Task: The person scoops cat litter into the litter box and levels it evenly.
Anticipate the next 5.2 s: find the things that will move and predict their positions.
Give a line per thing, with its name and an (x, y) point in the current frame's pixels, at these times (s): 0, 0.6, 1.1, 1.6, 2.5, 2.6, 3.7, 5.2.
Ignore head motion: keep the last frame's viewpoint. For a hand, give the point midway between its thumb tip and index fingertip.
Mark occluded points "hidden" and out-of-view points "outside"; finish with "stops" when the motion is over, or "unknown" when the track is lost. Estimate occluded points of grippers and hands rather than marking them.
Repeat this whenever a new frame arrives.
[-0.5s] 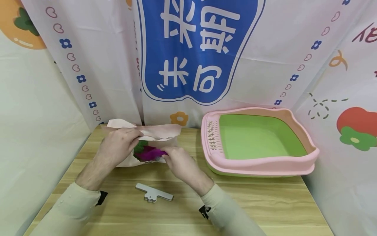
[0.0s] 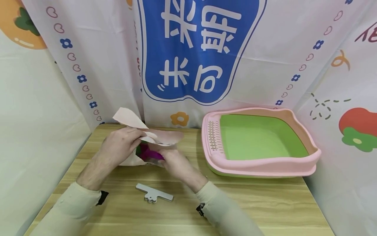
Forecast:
purple plastic scoop: (149, 153) (143, 153) (140, 149) (146, 148) (154, 147) (155, 147) (167, 151) (209, 132)
pink and white cat litter bag: (143, 142) (141, 141) (138, 140) (136, 139) stops
left hand: (139, 137) (133, 136) (130, 133) (127, 131) (122, 128) stops
right hand: (146, 154) (147, 154) (145, 153) (153, 153) (166, 155) (167, 155) (181, 159) (222, 143)

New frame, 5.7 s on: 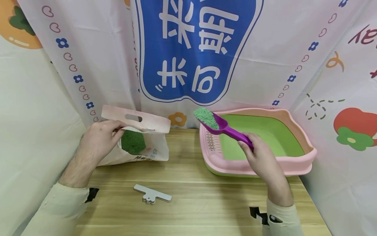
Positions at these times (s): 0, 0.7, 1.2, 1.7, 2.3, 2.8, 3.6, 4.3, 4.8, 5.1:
purple plastic scoop: (222, 127) (241, 127) (248, 128) (252, 131) (254, 135) (254, 139) (256, 144) stops
right hand: (233, 139) (251, 138) (257, 137) (261, 138) (263, 141) (265, 145) (269, 147) (269, 145) stops

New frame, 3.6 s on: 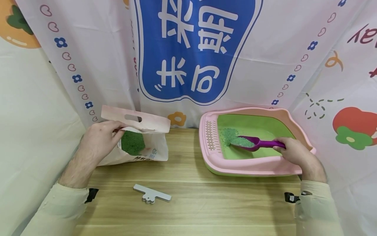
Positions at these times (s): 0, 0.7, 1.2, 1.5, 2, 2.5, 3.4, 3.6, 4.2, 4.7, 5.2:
purple plastic scoop: (255, 144) (256, 142) (256, 142) (256, 142) (257, 142) (258, 141) (258, 139) (258, 138) (254, 135) (248, 129) (241, 128)
left hand: (120, 128) (121, 130) (123, 132) stops
right hand: (268, 147) (269, 145) (269, 144) (269, 144) (270, 143) (270, 141) (269, 138) (269, 138) (267, 136) (262, 135) (256, 134)

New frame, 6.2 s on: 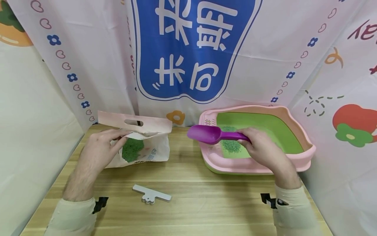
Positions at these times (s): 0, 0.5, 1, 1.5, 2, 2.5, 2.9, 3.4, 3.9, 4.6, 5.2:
purple plastic scoop: (215, 135) (204, 140) (192, 146) (181, 150) (170, 152) (162, 154) (158, 157) (155, 161) (146, 162) (139, 159) (136, 158)
pink and white cat litter bag: (134, 142) (134, 142) (134, 142) (134, 143) (135, 144) (136, 145) (136, 146) (138, 148) (138, 149) (139, 147) (138, 145)
left hand: (123, 135) (123, 135) (123, 135) (124, 137) (127, 139) (128, 140) (129, 141) (134, 145) (135, 146) (137, 145) (134, 142)
right hand: (231, 139) (220, 143) (209, 148) (197, 151) (185, 154) (174, 155) (169, 157) (162, 160) (151, 161) (139, 159) (139, 158)

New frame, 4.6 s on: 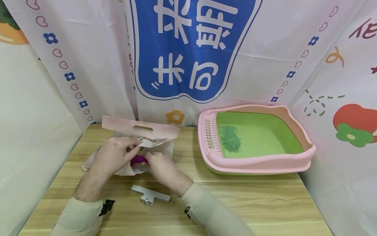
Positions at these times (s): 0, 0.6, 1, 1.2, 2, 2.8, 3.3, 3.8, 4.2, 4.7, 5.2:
purple plastic scoop: (138, 159) (135, 158) (134, 158) (134, 157) (136, 155) (142, 152) (146, 150) (151, 150) (156, 151) (161, 153) (168, 153)
left hand: (136, 145) (132, 142) (129, 141) (129, 141) (129, 140) (128, 138) stops
right hand: (137, 159) (138, 159) (139, 157) (140, 157) (144, 156) (153, 156) (158, 154) (164, 156) (169, 157) (175, 159) (182, 158)

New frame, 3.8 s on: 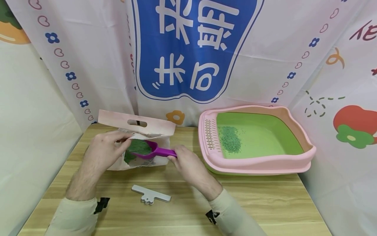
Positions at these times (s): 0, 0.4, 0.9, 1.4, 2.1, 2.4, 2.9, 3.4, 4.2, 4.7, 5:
purple plastic scoop: (152, 150) (157, 151) (161, 153) (168, 153) (179, 152) (182, 152) (186, 150) (195, 145) (217, 132) (231, 129) (239, 127)
right hand: (165, 156) (170, 157) (175, 159) (182, 158) (194, 159) (197, 158) (202, 157) (211, 152) (232, 143) (244, 140) (251, 139)

